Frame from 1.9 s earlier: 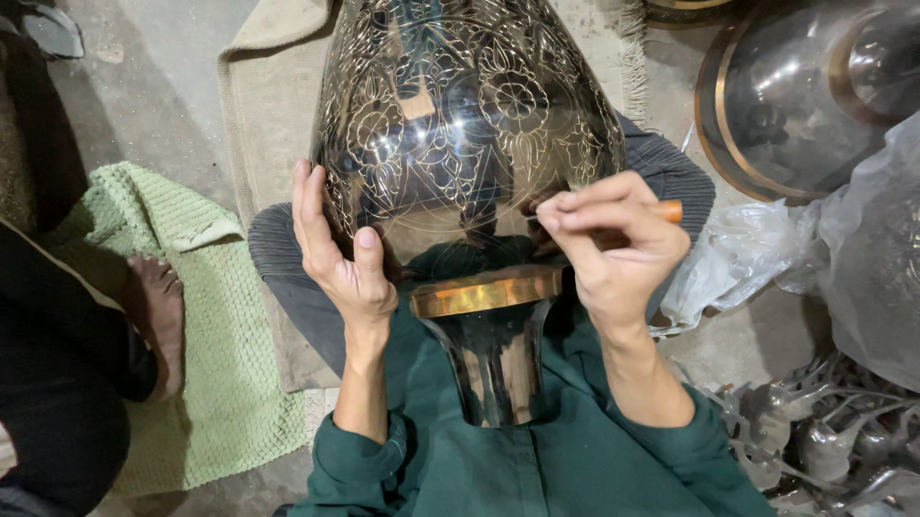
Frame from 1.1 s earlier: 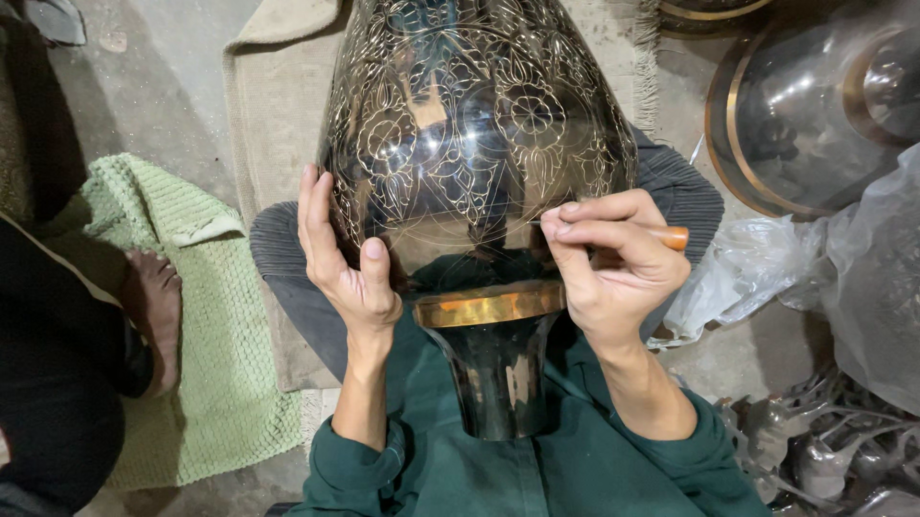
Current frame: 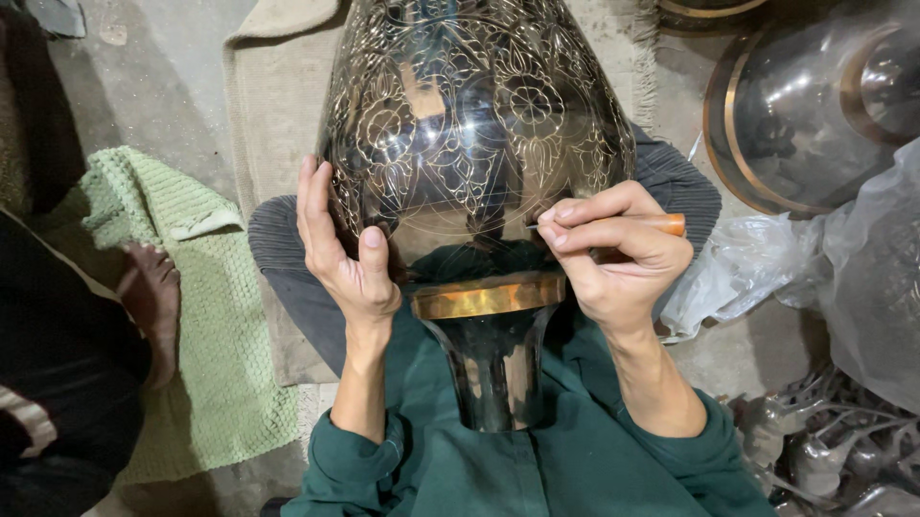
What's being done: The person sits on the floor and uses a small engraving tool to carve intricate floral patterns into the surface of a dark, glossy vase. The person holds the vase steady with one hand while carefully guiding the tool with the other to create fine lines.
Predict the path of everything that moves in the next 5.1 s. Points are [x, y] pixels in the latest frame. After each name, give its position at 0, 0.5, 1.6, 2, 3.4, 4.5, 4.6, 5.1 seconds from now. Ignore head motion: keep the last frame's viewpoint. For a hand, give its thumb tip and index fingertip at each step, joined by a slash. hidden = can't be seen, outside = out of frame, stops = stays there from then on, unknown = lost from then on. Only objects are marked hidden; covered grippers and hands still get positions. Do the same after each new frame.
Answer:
orange-handled engraving tool: [607, 225] [607, 234] [608, 252] [607, 257] [625, 214] [618, 233] stops
right hand: [544, 221]/[559, 232] [545, 231]/[559, 248] [546, 246]/[558, 264] [548, 253]/[558, 269] [566, 202]/[580, 214] [564, 220]/[579, 238] [564, 222]/[577, 240] [562, 228]/[576, 246]

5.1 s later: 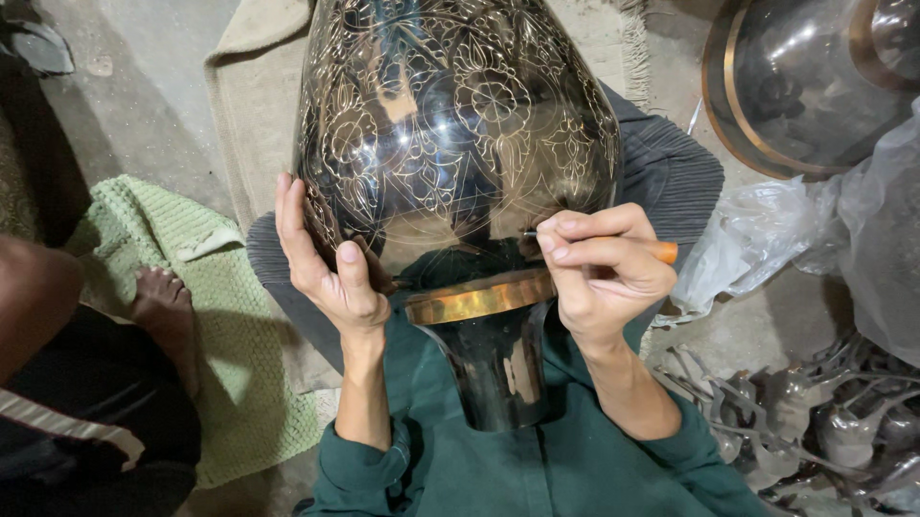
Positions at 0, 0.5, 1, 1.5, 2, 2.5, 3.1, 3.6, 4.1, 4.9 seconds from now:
dark glossy vase with floral engraving and gold band: [459, 158] [456, 160] [458, 160] [458, 162] [455, 164] [453, 158] [440, 155] [434, 158] [438, 167] [442, 164]
orange-handled engraving tool: [601, 243] [597, 251] [595, 259] [593, 265] [589, 271] [591, 262] [572, 236] [567, 237] [570, 238] [572, 230]
right hand: [543, 233]/[558, 251] [541, 238]/[555, 257] [541, 244]/[553, 265] [538, 248]/[552, 271] [532, 256]/[545, 280] [534, 252]/[547, 263] [512, 228]/[523, 231] [505, 231]/[516, 237] [506, 239]/[517, 252] [521, 245]/[518, 250]

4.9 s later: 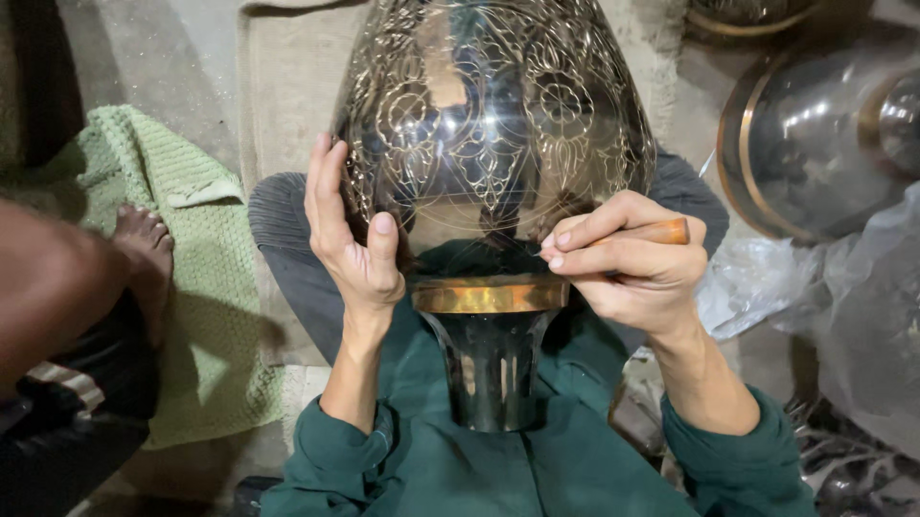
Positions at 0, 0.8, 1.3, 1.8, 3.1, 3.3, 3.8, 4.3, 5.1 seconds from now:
dark glossy vase with floral engraving and gold band: [493, 155] [475, 139] [475, 143] [477, 149] [477, 153] [481, 148] [499, 148] stops
orange-handled engraving tool: [612, 243] [551, 162] [552, 163] [547, 163] [536, 168] [622, 160] [651, 253] [648, 257] [644, 268]
right hand: [556, 248]/[557, 252] [518, 215]/[502, 206] [525, 220]/[515, 219] [524, 222]/[515, 223] [545, 228]/[534, 233] [578, 214]/[580, 201] [592, 245]/[615, 245] [588, 242]/[608, 247] [584, 249]/[602, 263]

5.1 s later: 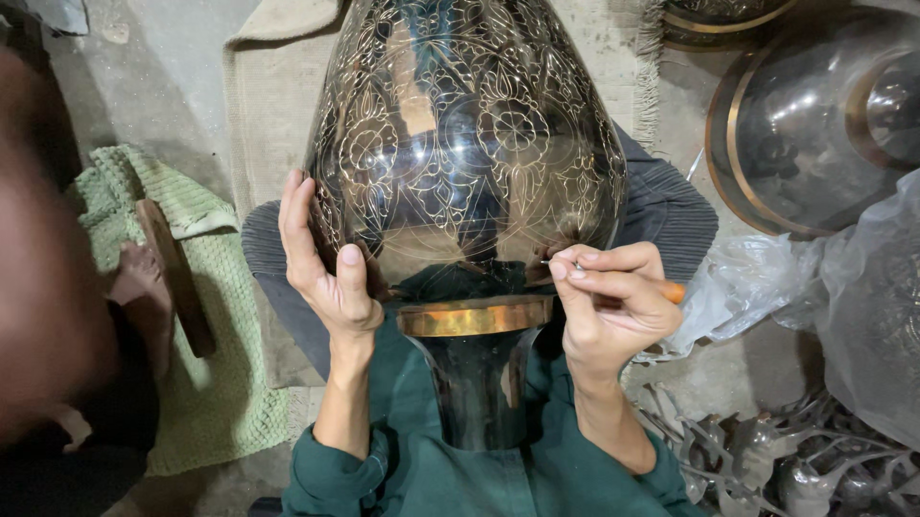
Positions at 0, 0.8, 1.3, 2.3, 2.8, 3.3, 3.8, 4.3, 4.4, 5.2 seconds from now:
dark glossy vase with floral engraving and gold band: [466, 172] [472, 174] [474, 173] [478, 171] [481, 165] [494, 157] [497, 160] [497, 161] [498, 162] [482, 169]
orange-handled engraving tool: [614, 277] [607, 293] [595, 307] [625, 221] [626, 219] [632, 211] [629, 209] [620, 209] [618, 209] [663, 294]
right hand: [554, 261]/[571, 274] [555, 271]/[572, 290] [548, 278]/[557, 297] [570, 238]/[581, 237] [568, 241]/[577, 243] [579, 250]/[585, 248] [593, 250]/[597, 253] [607, 252]/[603, 258] [609, 251]/[603, 256] [638, 278]/[645, 259]

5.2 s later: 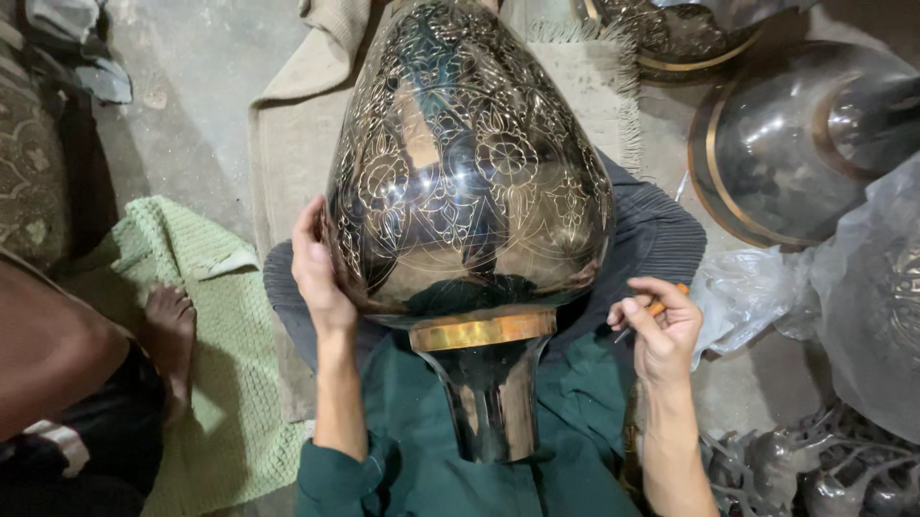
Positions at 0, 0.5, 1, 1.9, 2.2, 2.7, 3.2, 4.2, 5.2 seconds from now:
orange-handled engraving tool: [651, 313] [632, 306] [625, 301] [614, 301] [642, 300] [568, 263] [559, 271] [554, 275] [554, 280]
left hand: [314, 244]/[320, 203] [346, 220]/[376, 210] [337, 217]/[369, 204] [314, 244]/[342, 224] [323, 259]/[315, 246] [345, 261]/[327, 245] stops
right hand: [627, 300]/[632, 281] [626, 265]/[614, 249] [622, 267]/[608, 263] [615, 281]/[609, 266] [633, 286]/[653, 252] [521, 257]/[529, 245] [503, 259]/[512, 257] [498, 266]/[504, 269] [498, 277]/[506, 284]

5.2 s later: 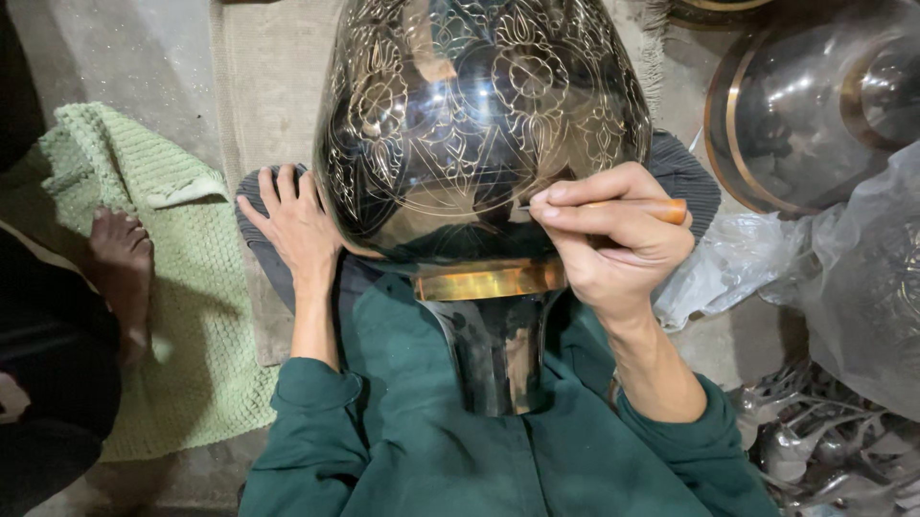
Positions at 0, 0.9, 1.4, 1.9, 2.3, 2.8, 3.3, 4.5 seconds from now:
orange-handled engraving tool: [604, 208] [603, 227] [600, 244] [602, 259] [646, 217] [638, 194] [638, 202] [625, 219]
right hand: [536, 204]/[549, 210] [536, 221]/[548, 231] [543, 244]/[545, 251] [545, 254]/[550, 264] [572, 205]/[586, 214] [574, 187]/[589, 189] [572, 189]/[588, 197] [565, 200]/[578, 214]

